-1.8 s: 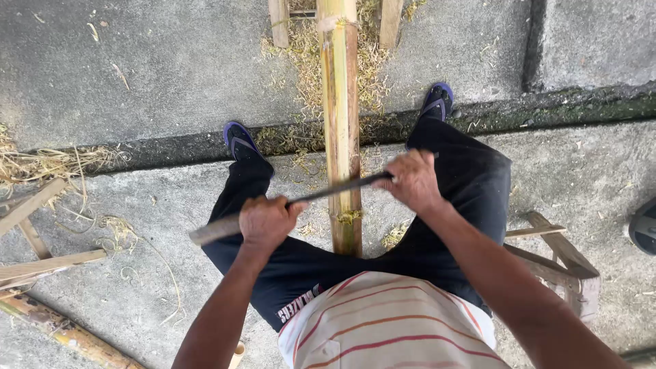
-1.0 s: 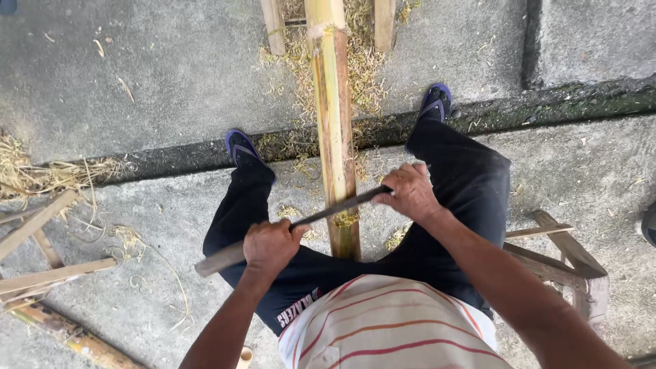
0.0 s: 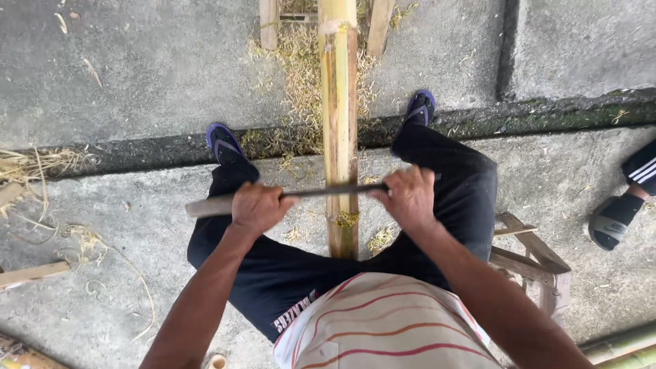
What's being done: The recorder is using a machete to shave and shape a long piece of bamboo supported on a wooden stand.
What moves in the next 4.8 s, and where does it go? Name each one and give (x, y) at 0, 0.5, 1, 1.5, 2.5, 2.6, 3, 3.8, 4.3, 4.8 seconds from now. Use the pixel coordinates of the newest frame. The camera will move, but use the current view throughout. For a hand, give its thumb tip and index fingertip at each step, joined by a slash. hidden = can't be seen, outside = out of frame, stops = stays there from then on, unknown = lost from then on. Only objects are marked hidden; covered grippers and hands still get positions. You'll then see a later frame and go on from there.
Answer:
machete with wooden handle: (312, 193) (302, 206) (305, 196) (307, 214) (293, 211) (292, 211) (292, 221) (219, 221) (222, 203) (335, 91)
long bamboo pole: (340, 118) (340, 118) (340, 118) (340, 118) (340, 118) (340, 118) (340, 118) (340, 118) (332, 68) (339, 81)
left hand: (299, 201)/(274, 208) (293, 213)/(268, 218) (296, 207)/(275, 213) (302, 220)/(280, 228) (290, 217)/(270, 223) (291, 217)/(270, 223) (289, 230)/(270, 238) (236, 236)/(236, 249) (237, 227)/(239, 236) (303, 128)/(302, 108)
right hand: (366, 196)/(387, 184) (361, 208)/(380, 197) (366, 189)/(382, 176) (369, 200)/(385, 185) (361, 196)/(377, 180) (361, 205)/(375, 189) (361, 199)/(369, 172) outside (320, 181)/(355, 138) (321, 182)/(363, 152)

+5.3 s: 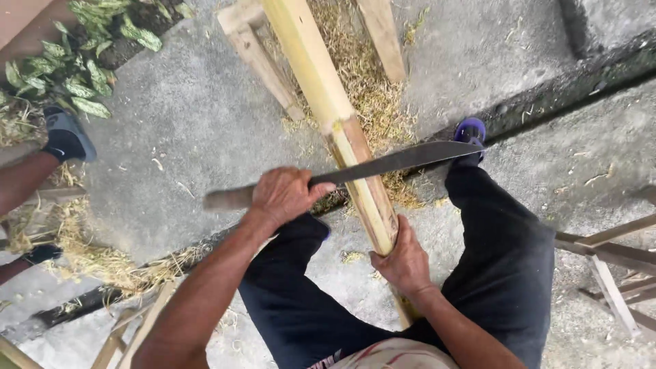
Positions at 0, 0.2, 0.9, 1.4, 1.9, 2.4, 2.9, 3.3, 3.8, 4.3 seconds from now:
machete with wooden handle: (345, 175) (326, 140) (347, 165) (353, 169) (336, 137) (338, 164) (337, 150) (333, 152) (327, 158) (327, 136)
left hand: (332, 187)/(304, 190) (316, 154)/(290, 166) (333, 182)/(306, 191) (333, 178)/(307, 187) (330, 165)/(296, 179) (329, 170)/(298, 180) (325, 162)/(300, 176) (324, 163)/(295, 176) (342, 167)/(300, 186) (336, 155)/(297, 171)

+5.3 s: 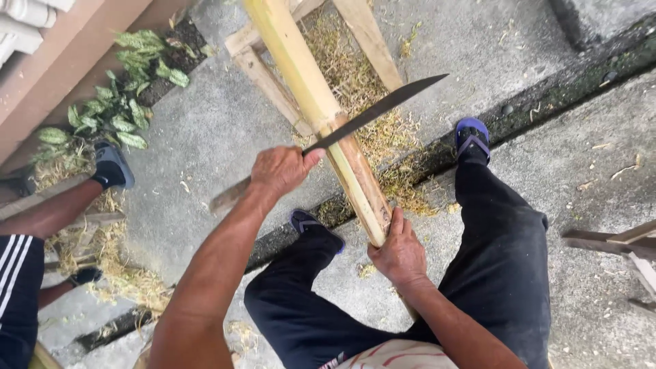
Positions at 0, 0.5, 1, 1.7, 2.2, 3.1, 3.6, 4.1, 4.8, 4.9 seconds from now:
machete with wooden handle: (328, 141) (319, 130) (310, 113) (329, 167) (324, 162) (329, 137) (315, 140) (329, 158) (320, 124) (340, 150)
left hand: (323, 157)/(299, 177) (317, 141)/(294, 160) (302, 139)/(301, 167) (319, 177)/(297, 186) (327, 165)/(298, 175) (315, 150)/(295, 167) (332, 149)/(297, 168) (339, 156)/(304, 172) (325, 141)/(299, 168) (331, 158)/(305, 174)
right hand: (374, 245)/(402, 204) (375, 244)/(404, 204) (370, 243)/(382, 204) (368, 239)/(400, 200) (370, 240)/(401, 201) stops

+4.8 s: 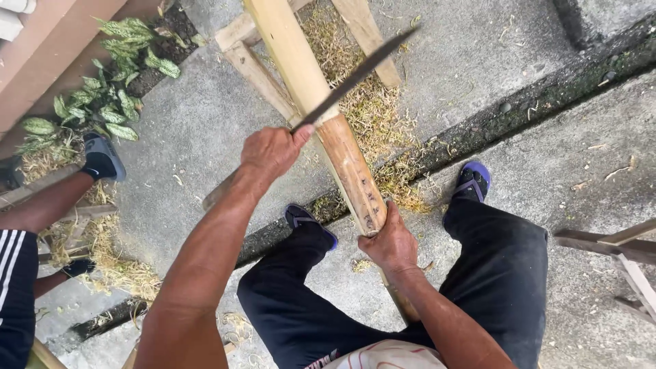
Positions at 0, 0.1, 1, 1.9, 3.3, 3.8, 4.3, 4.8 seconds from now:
machete with wooden handle: (311, 119) (330, 145) (295, 103) (332, 105) (304, 102) (323, 99) (333, 133) (309, 120)
long bamboo pole: (342, 147) (341, 146) (349, 146) (354, 147) (357, 149) (359, 149) (358, 152) (347, 149)
left hand: (315, 137)/(289, 163) (321, 153)/(295, 168) (290, 111)/(287, 133) (306, 122)/(304, 140) (304, 113)/(309, 135) (312, 117)/(312, 139) (320, 127)/(311, 142) (315, 117)/(303, 130)

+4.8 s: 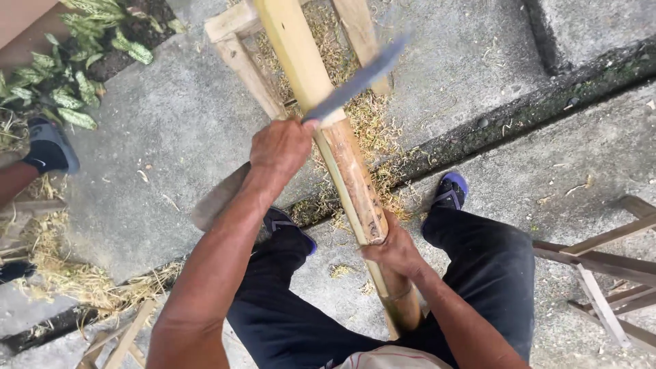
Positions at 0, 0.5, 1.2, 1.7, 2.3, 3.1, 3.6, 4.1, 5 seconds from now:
machete with wooden handle: (306, 122) (297, 106) (306, 116) (312, 125) (304, 103) (327, 166) (350, 169) (327, 130) (324, 139)
long bamboo pole: (342, 152) (344, 159) (349, 164) (341, 148) (351, 150) (351, 156) (352, 157) stops
left hand: (314, 119)/(299, 131) (298, 110)/(285, 124) (304, 121)/(288, 133) (313, 135)/(297, 135) (300, 112)/(301, 126) (335, 177)/(307, 182) (348, 175)/(317, 182) (334, 151)/(305, 164) (334, 151)/(305, 172)
right hand: (362, 251)/(383, 207) (368, 245)/(394, 207) (368, 246)/(400, 212) (363, 239)/(395, 201) (368, 239)/(399, 204) (373, 258)/(386, 220) (368, 244)/(398, 209) (372, 248)/(401, 212) (370, 249)/(398, 214)

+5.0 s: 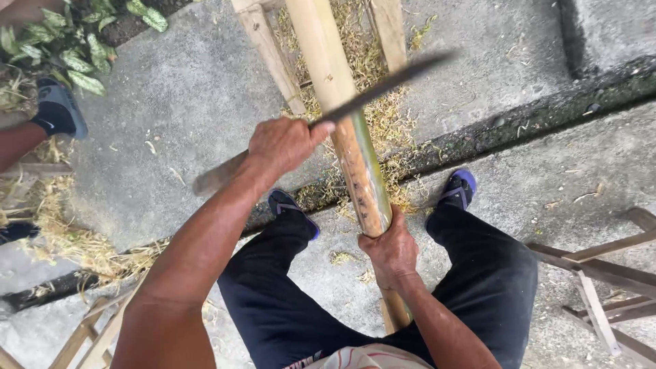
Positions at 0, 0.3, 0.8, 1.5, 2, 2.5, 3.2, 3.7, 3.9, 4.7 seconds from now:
machete with wooden handle: (324, 122) (330, 123) (335, 146) (321, 106) (332, 107) (344, 157) (340, 164) (333, 122) (317, 108) (325, 157)
long bamboo pole: (355, 147) (353, 148) (353, 147) (352, 147) (352, 148) (350, 150) (348, 147) (350, 148) (350, 149) (340, 144)
left hand: (333, 134)/(303, 155) (340, 144)/(304, 162) (348, 142)/(310, 161) (326, 125)/(301, 153) (317, 126)/(299, 147) (330, 168)/(309, 179) (334, 164)/(303, 170) (323, 138)/(301, 153) (319, 134)/(300, 148) (339, 155)/(300, 169)
right hand: (364, 237)/(395, 203) (365, 239)/(398, 204) (368, 238)/(400, 203) (366, 240)/(400, 205) (366, 249)/(380, 205) (359, 236)/(393, 203) (360, 233)/(391, 197) (358, 233)/(389, 199) (358, 237)/(388, 203) (359, 233)/(392, 199)

